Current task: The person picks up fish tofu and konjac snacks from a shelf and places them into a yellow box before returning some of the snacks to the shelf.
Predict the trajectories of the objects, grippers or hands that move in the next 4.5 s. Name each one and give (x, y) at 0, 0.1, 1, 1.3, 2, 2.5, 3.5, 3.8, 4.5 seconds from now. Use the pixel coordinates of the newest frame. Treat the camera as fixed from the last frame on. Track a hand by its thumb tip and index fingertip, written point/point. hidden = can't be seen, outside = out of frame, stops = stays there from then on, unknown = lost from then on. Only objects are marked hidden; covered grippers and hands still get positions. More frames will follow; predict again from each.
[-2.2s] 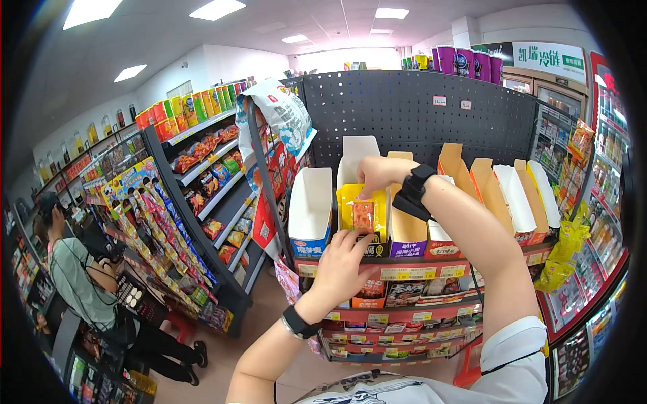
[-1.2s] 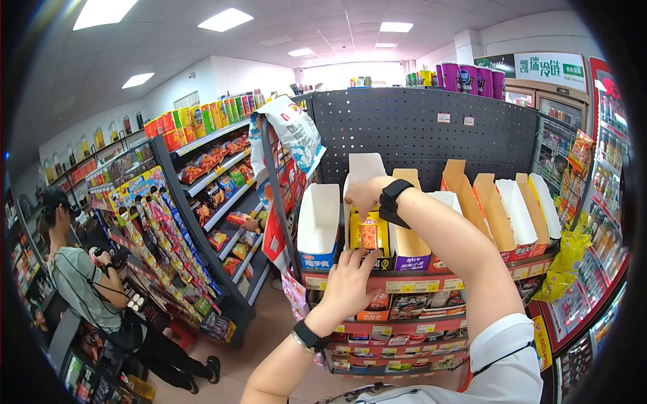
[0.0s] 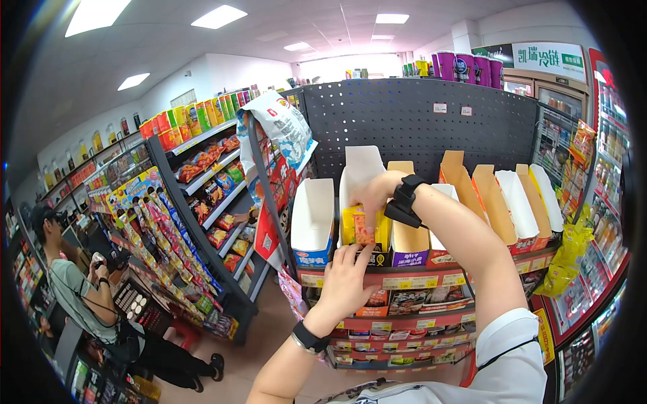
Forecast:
left hand: (375, 285)/(371, 246) (375, 284)/(371, 246) (363, 264)/(332, 233) (360, 267)/(328, 233) (344, 297)/(319, 264) (338, 352)/(334, 334) outside/(446, 403) (422, 401)/(419, 396) (518, 346)/(515, 343)
right hand: (373, 234)/(359, 214) (374, 237)/(360, 216) (383, 249)/(370, 221) (397, 242)/(380, 219) (403, 201)/(394, 198) (448, 304)/(446, 293) unknown

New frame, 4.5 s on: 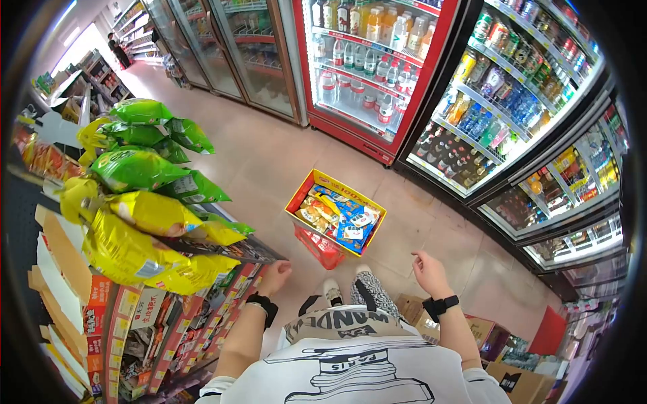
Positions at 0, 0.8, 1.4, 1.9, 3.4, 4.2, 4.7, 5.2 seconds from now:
blue and white konjac snack packet: hidden hidden (341, 215) (343, 210) (309, 240) (312, 247) (308, 230) (320, 234)
blue and white konjac snack packet: (355, 224) (355, 224) (355, 224) (355, 224) (348, 231) (307, 201) (311, 211) (300, 226)
left hand: (291, 272)/(288, 265) (300, 281)/(295, 279) (320, 262)/(318, 261) (326, 270)/(324, 269) (305, 235)/(308, 236) (302, 238)/(303, 236) (302, 221)/(307, 219) (298, 225)/(301, 224)
right hand: (416, 264)/(415, 255) (371, 213)/(366, 209) (346, 210)/(345, 195) (344, 204)/(346, 204) (358, 218)/(353, 210) (338, 205)/(327, 200) (338, 224)/(329, 219) (325, 223)/(321, 216)

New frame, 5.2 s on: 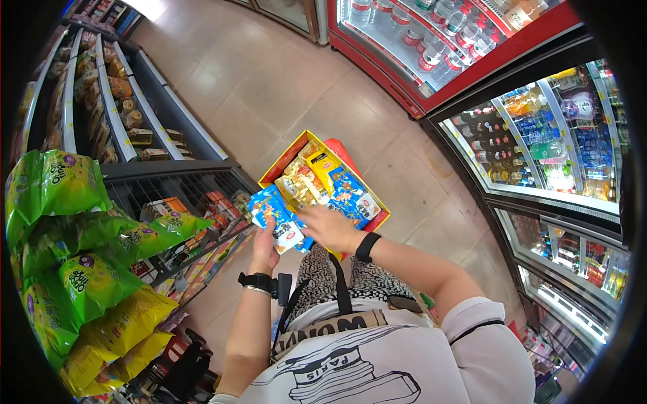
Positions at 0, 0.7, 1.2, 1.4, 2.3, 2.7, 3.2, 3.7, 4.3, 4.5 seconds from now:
blue and white konjac snack packet: (299, 232) (288, 251) (291, 253) (292, 253) (248, 253) (223, 307) (215, 369) (219, 392) (181, 377) (172, 376)
blue and white konjac snack packet: (275, 218) (263, 246) (265, 248) (266, 248) (264, 247) (240, 305) (214, 359) (205, 381) (187, 376) (180, 373)
blue and white konjac snack packet: (345, 208) (331, 221) (329, 224) (331, 215) (276, 262) (241, 323) (219, 380) outside (169, 391) (159, 389)
left hand: (272, 217)/(277, 213) (258, 246)/(262, 241) unknown
right hand: (304, 235)/(301, 223) (349, 228)/(335, 202) (339, 221)/(329, 209) (335, 219)/(332, 197) (268, 239)/(265, 224) (238, 287)/(234, 281) (209, 354)/(207, 346) (205, 390)/(202, 386) (167, 372)/(167, 369) (161, 374)/(160, 370)

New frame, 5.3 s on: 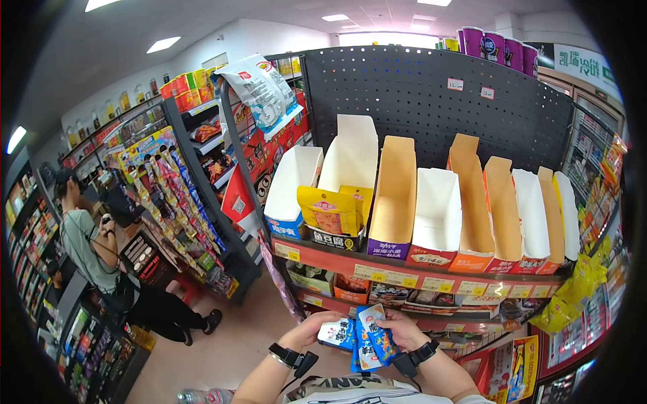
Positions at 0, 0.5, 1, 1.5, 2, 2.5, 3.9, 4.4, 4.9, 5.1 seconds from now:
blue and white konjac snack packet: (337, 332) (335, 305) (341, 336) (330, 328) (326, 316) (314, 320) (271, 283) (214, 224) (205, 217) (215, 209)
blue and white konjac snack packet: (360, 341) (347, 328) (344, 339) (339, 336) (328, 329) (312, 327) (276, 280) (219, 219) (210, 209) (220, 203)
blue and white konjac snack packet: (377, 334) (368, 332) (358, 335) (353, 325) (361, 322) (332, 336) (295, 304) (246, 199) (282, 173) (291, 181)
left hand: (338, 317)/(347, 318) (331, 311)/(342, 314) (350, 334)/(359, 327) (338, 324)/(352, 322) (328, 324)/(338, 313) (313, 332)/(321, 319) (293, 295)/(281, 273) (219, 234)/(219, 219) (206, 223)/(214, 209) (222, 218)/(230, 204)
right hand: (375, 322)/(370, 317) (374, 317)/(374, 313) (366, 319)/(367, 315) (367, 310)/(369, 305) (377, 313)/(379, 307) (348, 336)/(350, 330) (299, 307)/(306, 286) (257, 201)/(266, 186) (287, 166)/(299, 152) (301, 174)/(311, 160)

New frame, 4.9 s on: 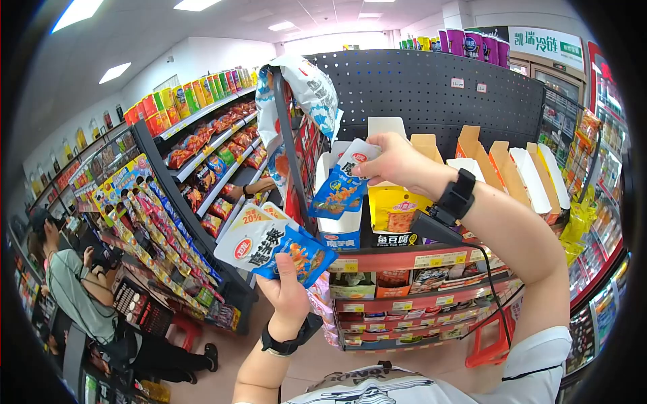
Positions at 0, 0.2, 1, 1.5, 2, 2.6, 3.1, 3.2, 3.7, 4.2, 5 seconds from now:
blue and white konjac snack packet: (275, 249) (291, 236) (351, 188) (354, 187) (357, 181) (367, 185) (360, 190) (354, 199) (345, 212) stops
blue and white konjac snack packet: (280, 237) (297, 227) (355, 184) (358, 182) (360, 177) (368, 182) (362, 187) (357, 196) (347, 209) hidden hidden
blue and white konjac snack packet: (344, 182) (346, 189) (342, 171) (346, 171) (353, 176) (363, 180) (357, 185) (353, 194) (345, 207) hidden hidden
left hand: (282, 256)/(282, 237) (309, 245)/(307, 225) (358, 204)/(348, 186) (351, 202)/(339, 182) (355, 196)/(349, 181) (351, 206)/(349, 182) (349, 209)/(333, 175) (342, 218)/(325, 181) (341, 226)/(320, 189) (367, 269)/(338, 236) (488, 378)/(492, 360)
right hand: (354, 172)/(356, 158) (360, 180)/(363, 165) (360, 173)/(352, 164) (370, 165)/(362, 163) (377, 165)/(359, 168) (374, 158)/(373, 169) (359, 166)/(362, 175) (355, 175)/(360, 184) (349, 190)/(357, 193) (430, 190)/(424, 203) (480, 360)/(477, 356)

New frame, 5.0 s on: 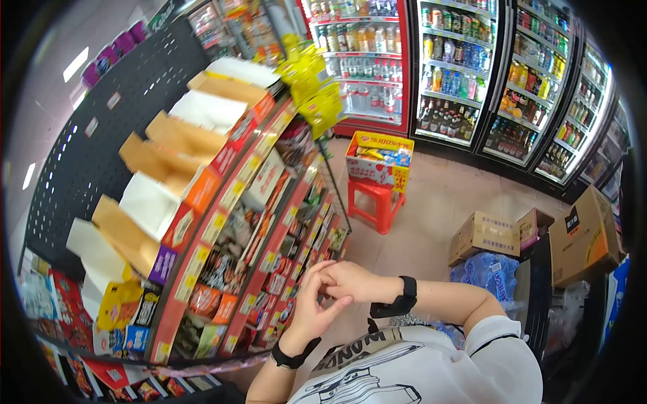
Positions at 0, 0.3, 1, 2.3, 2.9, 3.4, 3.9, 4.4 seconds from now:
blue and white konjac snack packet: hidden hidden (400, 139) (391, 145) (388, 123) (377, 146) stops
left hand: (351, 300)/(333, 284) (418, 228)/(408, 219) (373, 173)/(371, 176) (377, 168)/(375, 172) (390, 142)/(389, 148) (377, 162)/(378, 166) (380, 166)/(380, 172) (375, 163)/(375, 168)
right hand: (327, 291)/(323, 289) (397, 225)/(393, 225) (439, 183)/(439, 180) (398, 162)/(396, 162) (390, 139)/(390, 142) (396, 155)/(395, 152) (398, 159)/(395, 153) (398, 143)/(396, 144)

